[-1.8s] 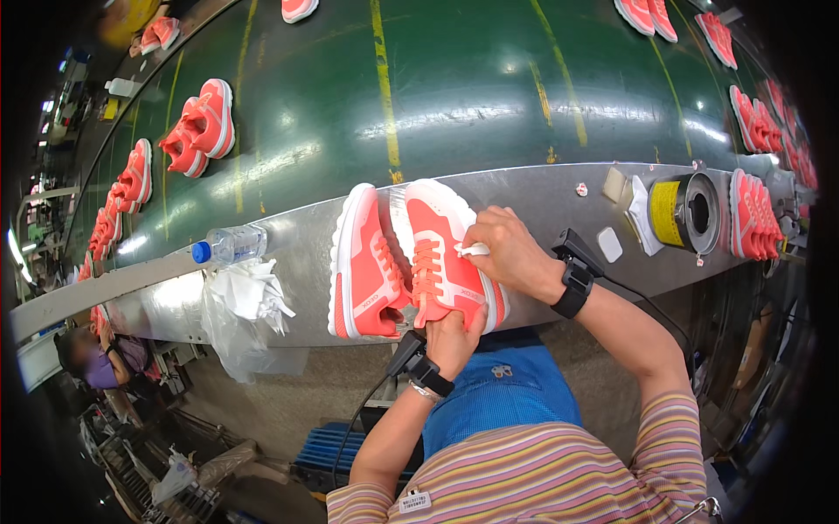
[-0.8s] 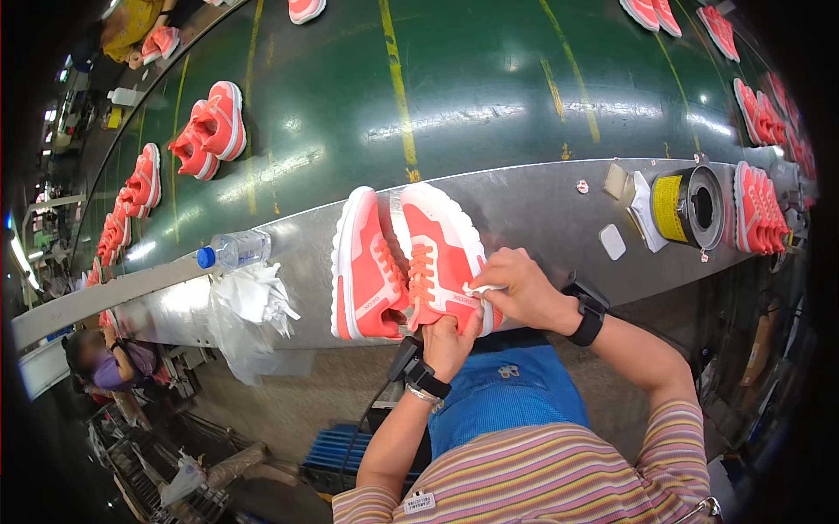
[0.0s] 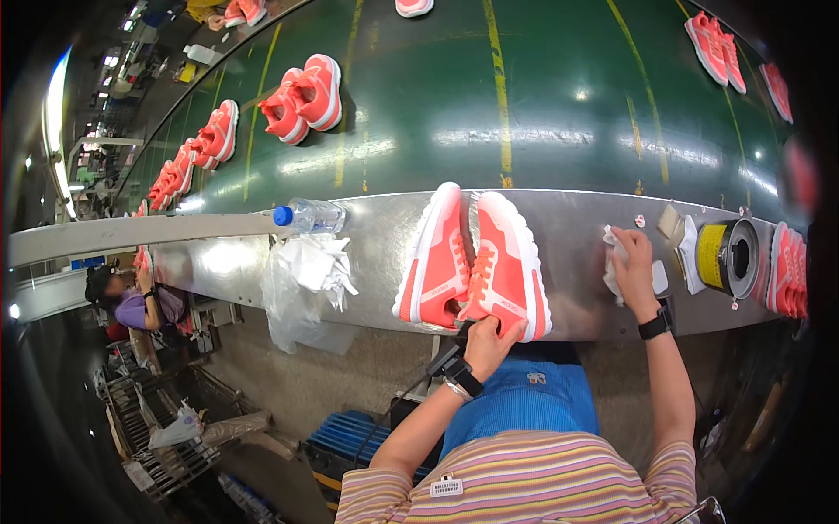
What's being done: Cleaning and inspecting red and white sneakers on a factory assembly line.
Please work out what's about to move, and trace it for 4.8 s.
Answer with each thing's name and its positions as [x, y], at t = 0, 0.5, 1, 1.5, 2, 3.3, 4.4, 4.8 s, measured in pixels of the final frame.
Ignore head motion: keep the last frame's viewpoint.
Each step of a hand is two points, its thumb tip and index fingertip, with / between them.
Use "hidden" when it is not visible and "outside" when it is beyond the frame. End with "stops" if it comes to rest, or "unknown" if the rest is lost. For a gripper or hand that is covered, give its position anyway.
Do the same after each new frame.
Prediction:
coral and white sneaker: [434, 259] [435, 261] [443, 261] [442, 210] [446, 171] [439, 233] [429, 251] [426, 246]
coral and white sneaker: [507, 266] [505, 272] [532, 266] [543, 226] [523, 177] [530, 228] [545, 251] [538, 252]
left hand: [518, 325]/[502, 327] [411, 290]/[394, 265] [412, 267]/[415, 246] [396, 198]/[430, 197] [410, 178]/[445, 172] [453, 254]/[461, 232] [410, 254]/[422, 228] [403, 268]/[410, 238]
right hand: [613, 257]/[613, 235] [520, 300]/[527, 265] [564, 275]/[552, 258] [588, 216]/[553, 204] [565, 185]/[524, 174] [501, 251]/[501, 228] [550, 250]/[550, 226] [554, 280]/[556, 255]

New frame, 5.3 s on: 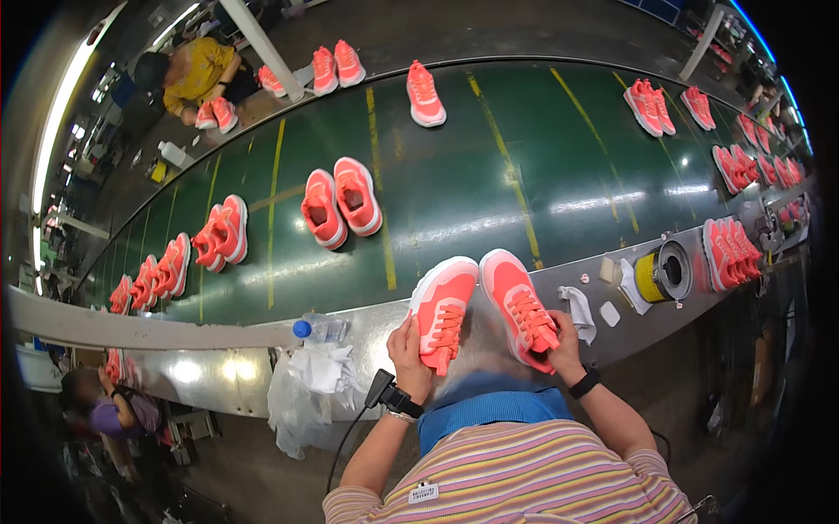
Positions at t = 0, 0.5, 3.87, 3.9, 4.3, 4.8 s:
coral and white sneaker: [442, 313] [544, 192] [602, 182] stops
coral and white sneaker: [520, 308] [581, 185] [625, 178] stops
coral and white sneaker: [324, 210] [324, 210] [436, 347] [437, 347] [443, 342] [430, 345]
coral and white sneaker: [357, 196] [357, 196] [516, 343] [515, 342] [505, 335] [518, 334]
left hand: [437, 346]/[417, 315] [541, 209]/[538, 201] [417, 367]/[420, 354] [418, 367]/[421, 354] [433, 363]/[432, 355] [414, 380]/[414, 378]
right hand: [539, 328]/[544, 314] [585, 212]/[585, 201] [519, 367]/[516, 346] unknown

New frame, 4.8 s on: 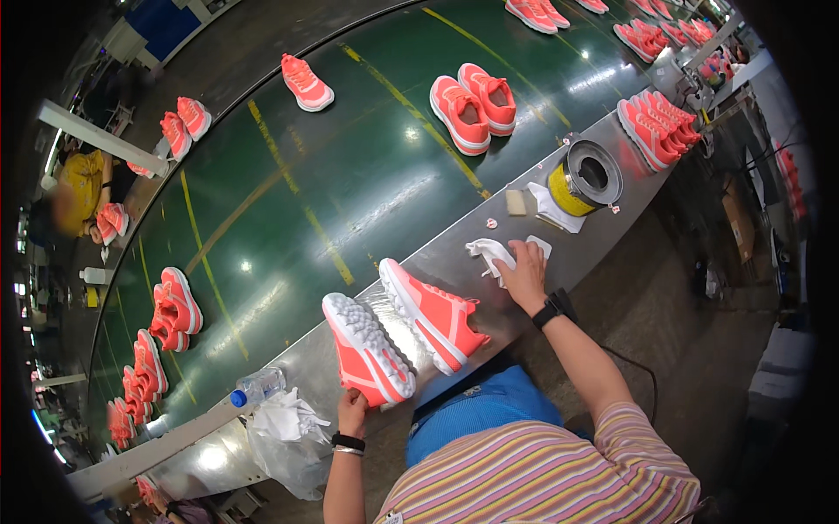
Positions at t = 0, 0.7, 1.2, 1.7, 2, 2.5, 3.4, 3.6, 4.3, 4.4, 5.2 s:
small white cleaning cloth: [493, 255] [609, 197] [590, 179] [604, 171] [445, 283] [410, 269] [409, 287] [425, 319] [417, 282] [403, 277] [399, 292]
left hand: [368, 391]/[368, 388] [394, 353]/[386, 344] [408, 365]/[399, 355] [442, 337]/[399, 330] [448, 321]/[406, 318] [449, 327]/[406, 318] [445, 332]/[400, 325] [445, 338]/[404, 331] [432, 336]/[403, 334] stops
right hand: [501, 264]/[506, 258] [602, 190]/[600, 181] [593, 179]/[585, 178] [600, 176]/[595, 167] [449, 288]/[441, 277] [416, 283]/[409, 279] [407, 293]/[402, 287] [424, 318]/[417, 317] [413, 290]/[407, 283] [398, 288]/[394, 281] [396, 302]/[394, 297]

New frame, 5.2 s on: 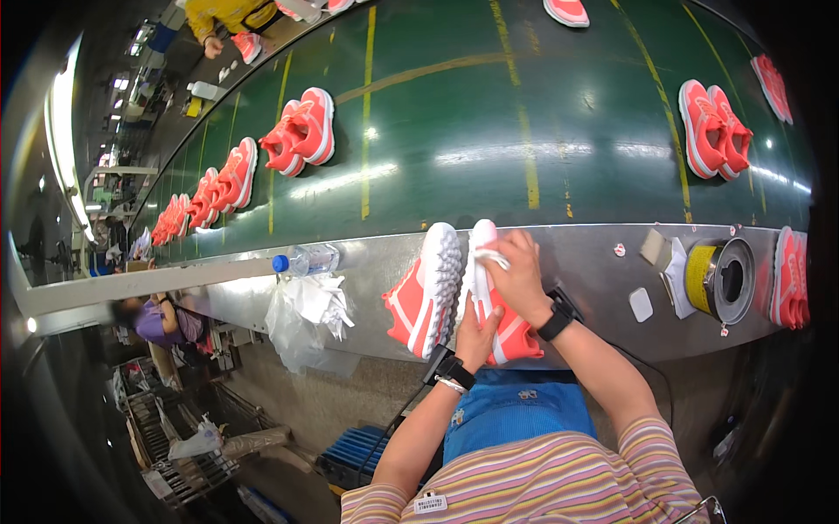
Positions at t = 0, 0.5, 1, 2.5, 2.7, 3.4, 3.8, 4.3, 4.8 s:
coral and white sneaker: [426, 292] [426, 292] [449, 294] [437, 289] [441, 288] [420, 294] [441, 303] [439, 281] [433, 278]
coral and white sneaker: [497, 295] [496, 293] [491, 313] [491, 313] [491, 313] [493, 298] [505, 290] [505, 294] [487, 297]
small white cleaning cloth: [492, 257] [494, 292] [436, 244] [459, 373] [460, 351] [484, 330] [493, 309] [605, 311] [617, 317]
left hand: [499, 309]/[471, 286] [508, 315]/[474, 286] [438, 336]/[430, 331] [432, 315]/[428, 334] [436, 314]/[434, 330] [398, 299]/[409, 312] [418, 319]/[422, 328] [438, 331]/[428, 327] [428, 314]/[430, 293]
right hand: [483, 263]/[484, 257] [496, 288]/[495, 279] [449, 245]/[447, 236] [457, 371]/[455, 360] [456, 350]/[462, 341] [481, 322]/[484, 310] [490, 299]/[500, 296] [587, 311]/[609, 282] [497, 331]/[500, 303]

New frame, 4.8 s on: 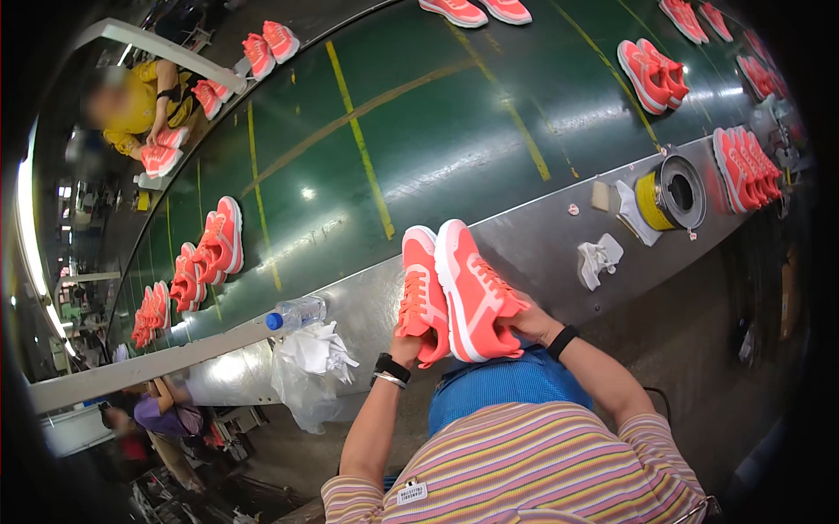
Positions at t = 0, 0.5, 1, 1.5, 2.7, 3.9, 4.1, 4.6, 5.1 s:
coral and white sneaker: [422, 296] [424, 304] [405, 304] [413, 302] [437, 297] stops
coral and white sneaker: [476, 293] [501, 288] [497, 288] [498, 288] [501, 280] [515, 281] stops
small white cleaning cloth: [594, 263] [594, 263] [594, 263] [594, 263] [607, 256] [684, 210] [585, 274] [520, 232] [488, 216]
left hand: [428, 330]/[423, 311] [420, 341]/[414, 315] [398, 326]/[374, 295] [411, 337]/[382, 307] [503, 307]/[469, 278] [522, 313]/[474, 271] [518, 313]/[473, 272] [517, 316]/[475, 273] [519, 318]/[476, 279]
right hand: [496, 319]/[489, 296] [512, 310]/[503, 286] [515, 314]/[516, 268] [516, 319]/[525, 270] [604, 255]/[602, 247] [679, 210]/[681, 203] [586, 276]/[586, 262] [522, 241]/[521, 236] [486, 222]/[488, 218]

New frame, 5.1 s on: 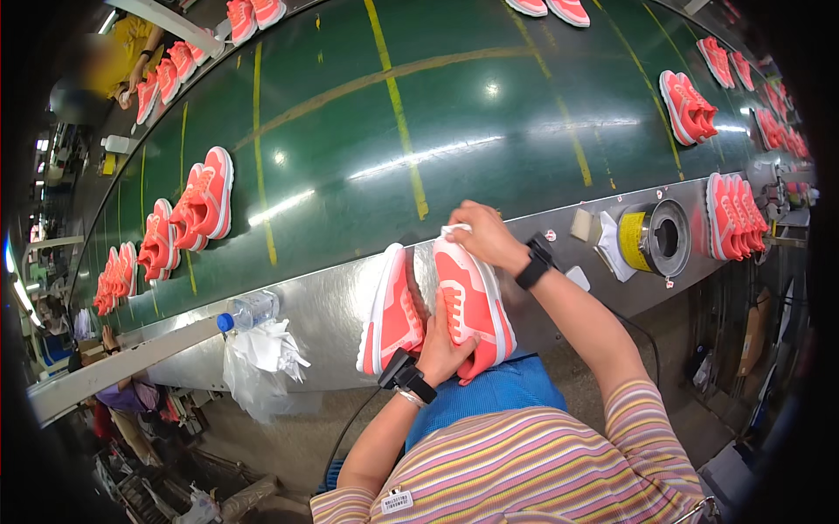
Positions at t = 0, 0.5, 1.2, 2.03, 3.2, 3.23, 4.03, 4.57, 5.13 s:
coral and white sneaker: [472, 305] [471, 303] [467, 304] [466, 304] [437, 321] [437, 321] [437, 321] [437, 321] [447, 317]
small white cleaning cloth: [455, 231] [484, 267] [489, 292] [492, 267] [394, 269] [391, 270] [380, 303] [450, 364] [536, 288]
left hand: [475, 338]/[433, 292] [476, 335]/[432, 288] [478, 333]/[435, 285] [475, 337]/[431, 290] [380, 336]/[367, 307] [382, 337]/[370, 308] [370, 327]/[374, 302] [362, 329]/[363, 305] [380, 326]/[370, 293]
right hand: [452, 235]/[454, 230] [484, 270]/[482, 265] [483, 294]/[486, 288] [491, 268]/[489, 264] [402, 275]/[394, 265] [398, 271]/[386, 263] [388, 310]/[379, 303] [460, 375]/[455, 366] [455, 341]/[465, 291]

